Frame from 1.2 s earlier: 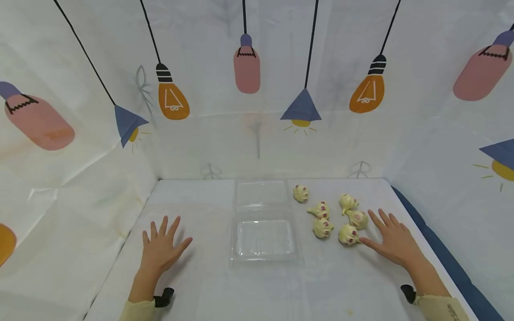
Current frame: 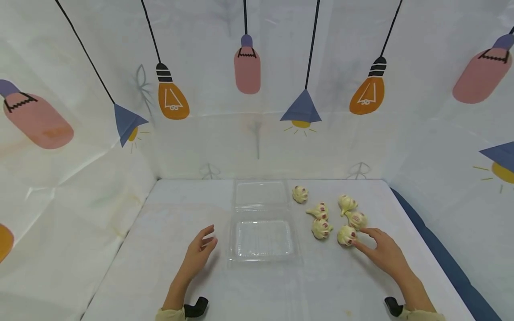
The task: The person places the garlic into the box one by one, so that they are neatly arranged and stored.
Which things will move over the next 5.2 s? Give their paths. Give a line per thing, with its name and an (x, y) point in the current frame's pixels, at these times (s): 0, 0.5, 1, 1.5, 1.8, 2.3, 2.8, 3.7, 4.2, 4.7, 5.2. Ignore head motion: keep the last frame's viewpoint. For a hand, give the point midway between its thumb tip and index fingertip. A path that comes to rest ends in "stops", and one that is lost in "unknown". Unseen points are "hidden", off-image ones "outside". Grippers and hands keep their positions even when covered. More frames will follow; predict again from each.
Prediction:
garlic bulb: (347, 235) (347, 235) (347, 235) (346, 236) (345, 236) (342, 234) (337, 234) (316, 218) (295, 214) (273, 214) (257, 216)
left hand: (214, 235) (224, 237) (231, 237) (232, 233) (233, 233) (233, 233) (233, 233) (233, 232) stops
right hand: (359, 239) (359, 242) (359, 243) (358, 244) (357, 245) (355, 244) (352, 235) (324, 214) (301, 208) (275, 208) (258, 209)

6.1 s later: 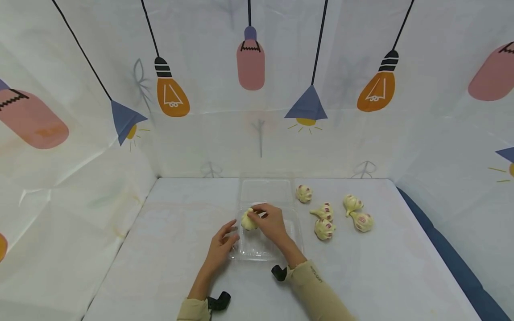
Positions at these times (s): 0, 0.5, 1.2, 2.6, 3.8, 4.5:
right hand: (248, 214) (247, 216) (246, 218) (247, 217) (254, 215) (264, 214)

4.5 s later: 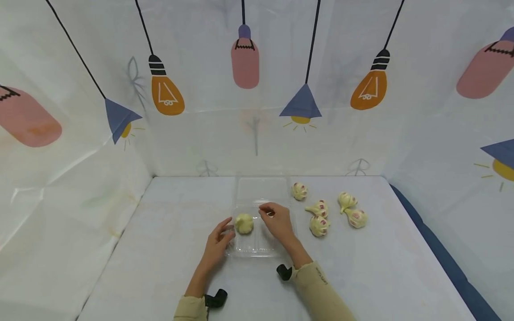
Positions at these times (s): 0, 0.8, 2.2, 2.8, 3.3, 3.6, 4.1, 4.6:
right hand: (259, 211) (300, 204) (336, 223) (333, 226) (327, 229) (326, 231) (327, 225) (323, 214)

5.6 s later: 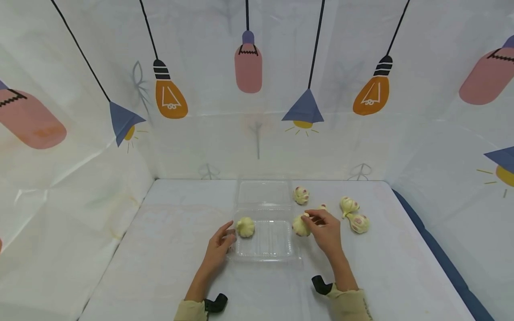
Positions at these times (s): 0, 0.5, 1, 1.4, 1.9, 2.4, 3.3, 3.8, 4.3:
garlic bulb: (302, 226) (287, 228) (268, 234) (259, 238) (251, 241) (246, 245) stops
right hand: (306, 217) (290, 219) (269, 225) (259, 229) (249, 233) (244, 237) (242, 239) stops

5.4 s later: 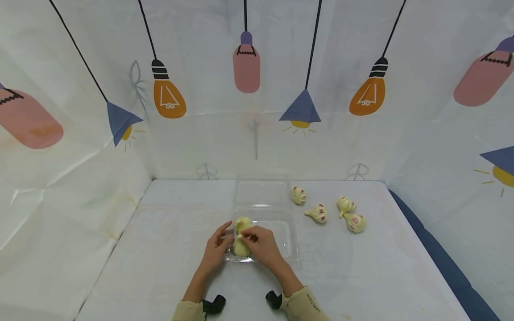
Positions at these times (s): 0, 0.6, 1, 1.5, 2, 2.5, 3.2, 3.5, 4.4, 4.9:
right hand: (241, 240) (240, 241) (240, 240) (243, 238) (259, 230) (288, 217) (310, 209) (314, 209) stops

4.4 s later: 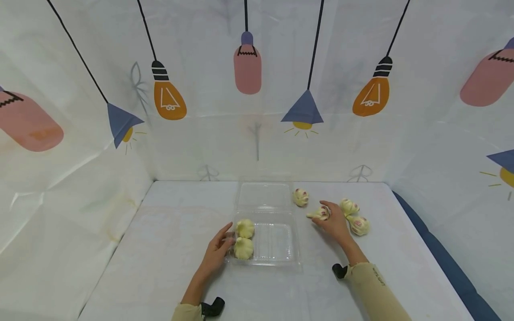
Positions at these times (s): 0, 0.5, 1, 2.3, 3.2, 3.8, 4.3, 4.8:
garlic bulb: (321, 214) (323, 213) (327, 209) (303, 216) (285, 220) (277, 227) (271, 234) (269, 239)
right hand: (319, 213) (321, 212) (323, 209) (306, 206) (289, 213) (279, 220) (273, 228) (270, 232)

